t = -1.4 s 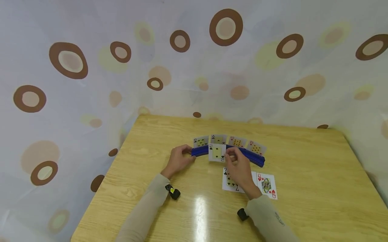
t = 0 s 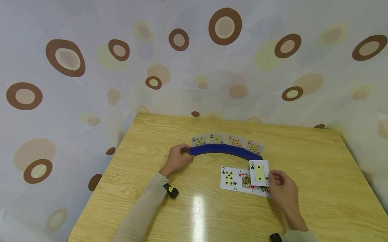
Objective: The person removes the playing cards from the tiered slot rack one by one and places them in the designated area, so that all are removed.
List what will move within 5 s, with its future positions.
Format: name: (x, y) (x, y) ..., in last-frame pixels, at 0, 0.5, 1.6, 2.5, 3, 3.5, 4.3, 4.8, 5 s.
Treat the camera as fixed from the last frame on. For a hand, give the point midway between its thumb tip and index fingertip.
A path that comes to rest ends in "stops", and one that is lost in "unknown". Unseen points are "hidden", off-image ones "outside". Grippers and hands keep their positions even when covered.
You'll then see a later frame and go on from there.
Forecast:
two of spades playing card: (259, 173) (268, 177) (284, 187) (280, 186) (280, 186) (280, 186) hidden hidden hidden
right hand: (271, 172) (280, 175) (297, 184) (295, 184) (287, 175) (277, 163) (264, 151) stops

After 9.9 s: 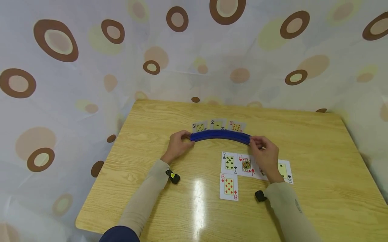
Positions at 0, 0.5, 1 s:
right hand: (253, 139) (249, 133) (246, 130)

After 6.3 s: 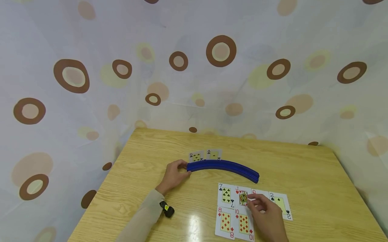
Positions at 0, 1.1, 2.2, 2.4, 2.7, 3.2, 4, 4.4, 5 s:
ace of clubs playing card: (214, 155) (214, 155) (214, 155) (214, 155) (214, 155) (214, 155) (225, 155) (232, 160) (243, 171)
right hand: (249, 196) (240, 163) (231, 156) (231, 156) (230, 156) (225, 155) (233, 157) (240, 163) (252, 174)

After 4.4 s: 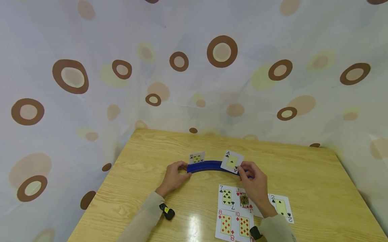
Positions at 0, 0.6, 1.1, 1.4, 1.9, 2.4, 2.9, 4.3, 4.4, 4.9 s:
ace of clubs playing card: (232, 162) (244, 172) (251, 184) (254, 192) (257, 203) (260, 213) (262, 225) (264, 232) stops
right hand: (240, 165) (253, 176) (260, 186) (263, 193) (267, 203) (270, 212) (272, 219) (276, 225) (275, 223) (271, 224)

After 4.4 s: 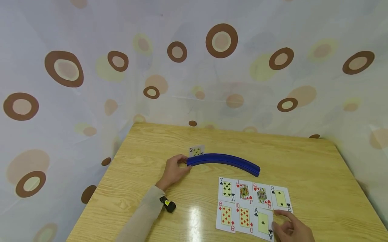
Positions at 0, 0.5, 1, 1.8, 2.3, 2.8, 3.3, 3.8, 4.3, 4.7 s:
right hand: (274, 214) (270, 215) (265, 204) (241, 180) (228, 168) (221, 159) (215, 150) (208, 148) (205, 149) (204, 149)

